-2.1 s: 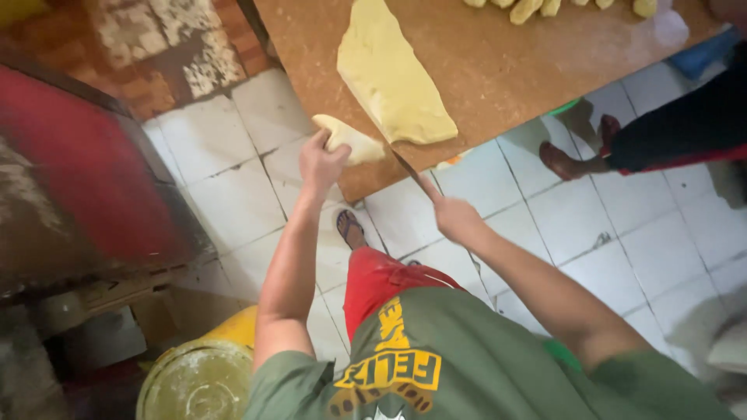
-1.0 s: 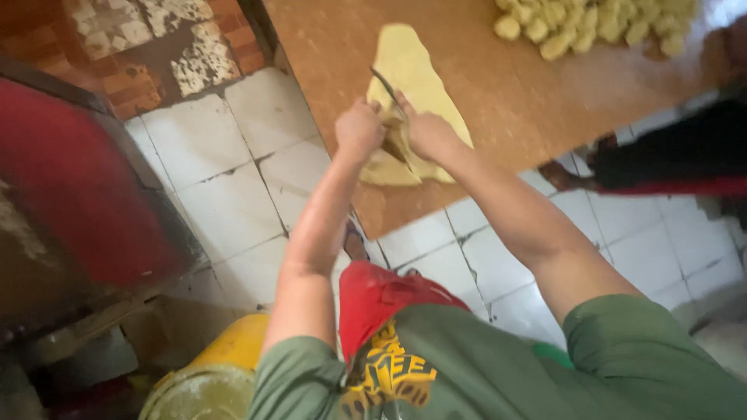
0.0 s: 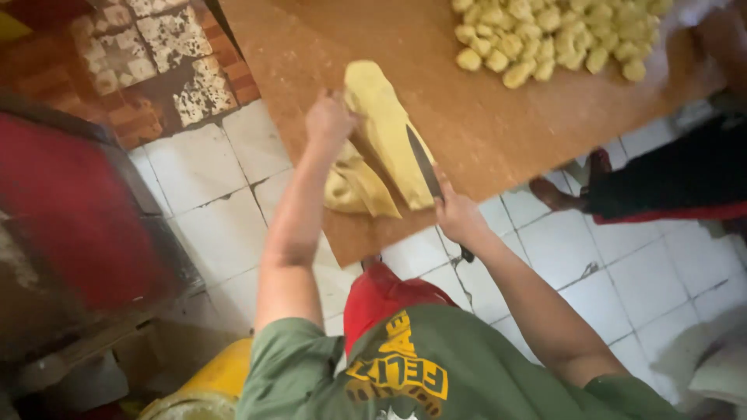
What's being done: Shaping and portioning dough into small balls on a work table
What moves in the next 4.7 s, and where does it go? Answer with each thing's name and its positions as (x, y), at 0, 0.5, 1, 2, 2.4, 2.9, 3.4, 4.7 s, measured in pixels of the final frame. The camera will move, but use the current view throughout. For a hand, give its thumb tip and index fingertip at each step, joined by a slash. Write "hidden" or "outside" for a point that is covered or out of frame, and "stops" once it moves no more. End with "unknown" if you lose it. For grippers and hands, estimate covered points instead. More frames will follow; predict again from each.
black-handled kitchen knife: (435, 187) outside (458, 204) outside outside outside outside outside
long wide dough strip: (397, 131) (397, 131) (397, 131) (397, 131) (410, 146) (424, 161) (435, 174) (505, 154)
long flat dough strip: (381, 138) (392, 155) (379, 139) (401, 144) stops
left hand: (357, 115)/(341, 93) (361, 106)/(349, 99) (354, 111)/(339, 113) (419, 51)/(415, 52) (427, 58)/(423, 58) (422, 60)/(417, 56) (454, 173)/(461, 170) (461, 164)/(455, 144)
right hand: (436, 198)/(434, 163) (364, 77)/(343, 36) (449, 220)/(442, 205) (534, 142)/(555, 110) outside outside (441, 148)/(449, 132) (577, 148)/(577, 138)

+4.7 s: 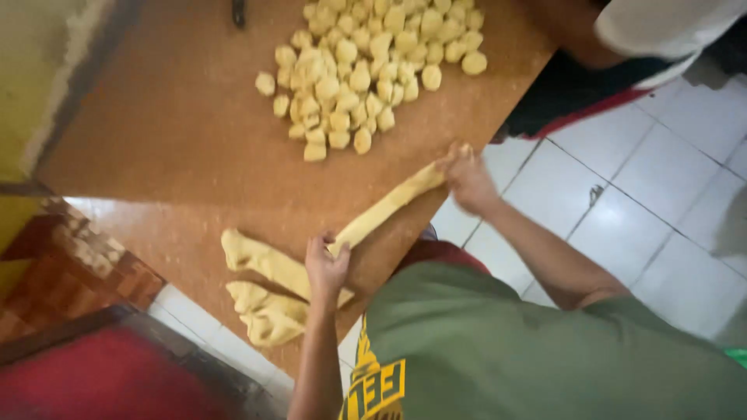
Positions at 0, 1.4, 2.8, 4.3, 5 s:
long wide dough strip: (391, 204) (369, 225) (359, 242) (341, 259) (375, 280)
left hand: (348, 245)/(333, 231) (430, 215)/(434, 222) (396, 207)/(405, 211) (382, 254)/(382, 233) (380, 285)/(380, 303)
right hand: (447, 171)/(441, 162) (426, 195)/(435, 197) (381, 219)/(395, 212) (384, 251)/(390, 255) (324, 314)/(296, 302)

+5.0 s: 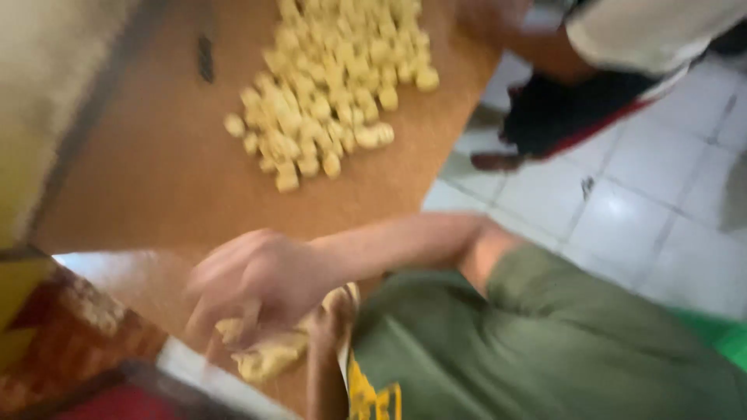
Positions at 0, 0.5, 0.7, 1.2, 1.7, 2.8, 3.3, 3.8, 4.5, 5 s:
long wide dough strip: (347, 297) (331, 280) (304, 285) (328, 284) (317, 287) (338, 276) (343, 261) (365, 267) (387, 251) (365, 280)
left hand: (344, 301)/(348, 319) (347, 291)/(332, 272) (354, 273)/(341, 246) (370, 265)/(375, 277) (332, 262)/(348, 264) (346, 250)/(356, 253) (348, 280)/(348, 260) (347, 227)/(357, 237) (350, 218)/(355, 215) (371, 272)/(365, 265)
right hand: (240, 330)/(214, 323) (313, 238)/(307, 219) (324, 279)/(335, 278) (343, 217)/(351, 215) (306, 261)/(323, 258) (297, 255)/(320, 253) (309, 212)/(311, 189) (323, 241)/(343, 239) (348, 220)/(366, 219) (340, 192)/(349, 178)

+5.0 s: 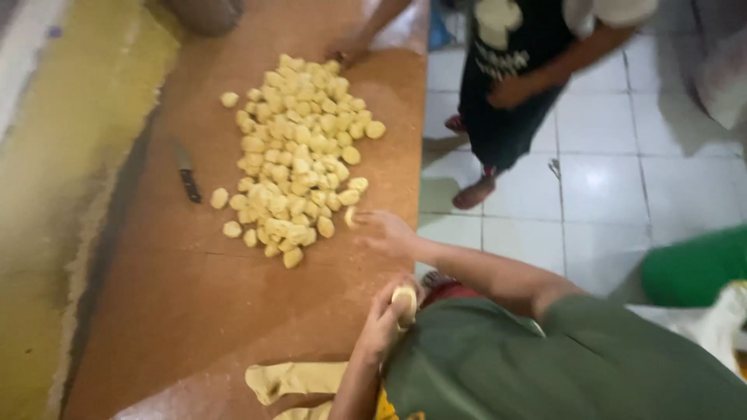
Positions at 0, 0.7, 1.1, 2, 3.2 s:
long wide dough strip: (404, 306) (391, 285) (376, 283) (394, 286) (424, 268)
left hand: (406, 295)/(399, 293) (376, 264)/(388, 266) (383, 290)/(372, 270) (404, 300)/(398, 274) (425, 261)/(427, 258)
right hand: (353, 236)/(357, 223) (358, 248)/(378, 253) (371, 240)/(373, 249) (371, 246)/(366, 235) (395, 206)/(404, 203)

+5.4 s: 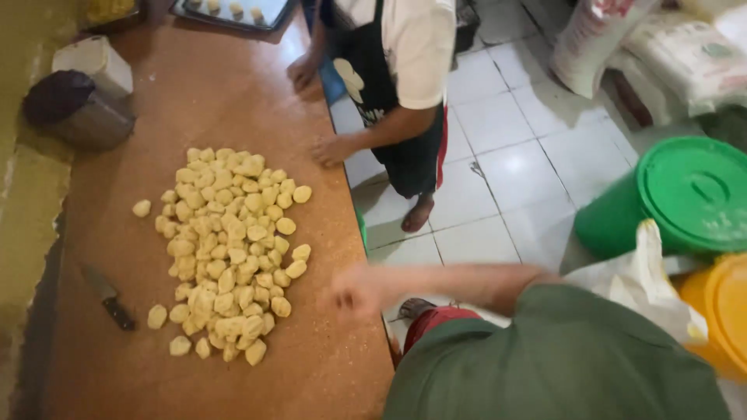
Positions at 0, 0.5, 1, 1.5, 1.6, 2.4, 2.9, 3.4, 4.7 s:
short tapered dough piece: hidden hidden (355, 364) (313, 362) (310, 367) (315, 357) (320, 352) (365, 300) (348, 295)
right hand: (350, 319)/(340, 310) outside (370, 351)/(337, 346) (279, 388)/(250, 368) (284, 392)/(258, 375) (337, 350)/(314, 352) (365, 264)/(367, 272) (331, 284)/(330, 290) (314, 279)/(334, 275)

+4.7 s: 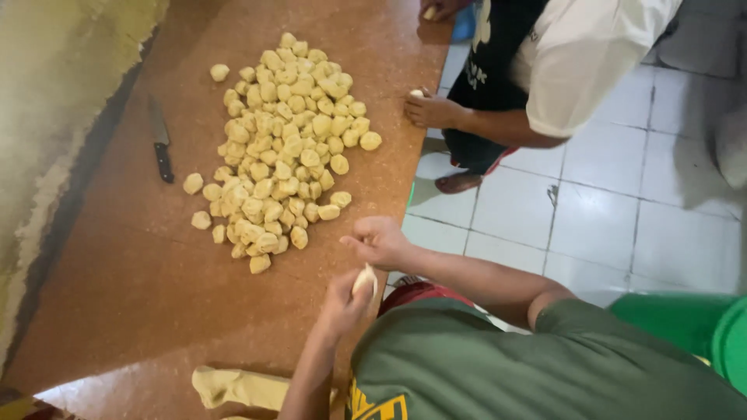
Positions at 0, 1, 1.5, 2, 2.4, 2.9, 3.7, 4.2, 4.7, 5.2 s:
short tapered dough piece: (365, 282) (356, 291) (370, 334) (367, 330) (384, 301) (390, 323) (382, 295) (382, 313) (391, 294) (404, 287)
left hand: (369, 282)/(363, 299) (360, 301)/(349, 274) (366, 285)/(382, 295) (372, 328)/(375, 328) (368, 286)/(372, 278) (397, 309)/(395, 317) (380, 264)/(392, 272) (382, 304)/(390, 290) (394, 281)/(396, 271) (414, 280)/(413, 290)
right hand: (341, 237)/(362, 242) (392, 169)/(400, 168) (337, 302)/(347, 301) (354, 227)/(364, 220) (359, 276)/(375, 277) (361, 229)/(374, 232) (366, 250)/(379, 264) (370, 209)/(379, 197) (380, 279)/(385, 270) (384, 237)/(390, 242)

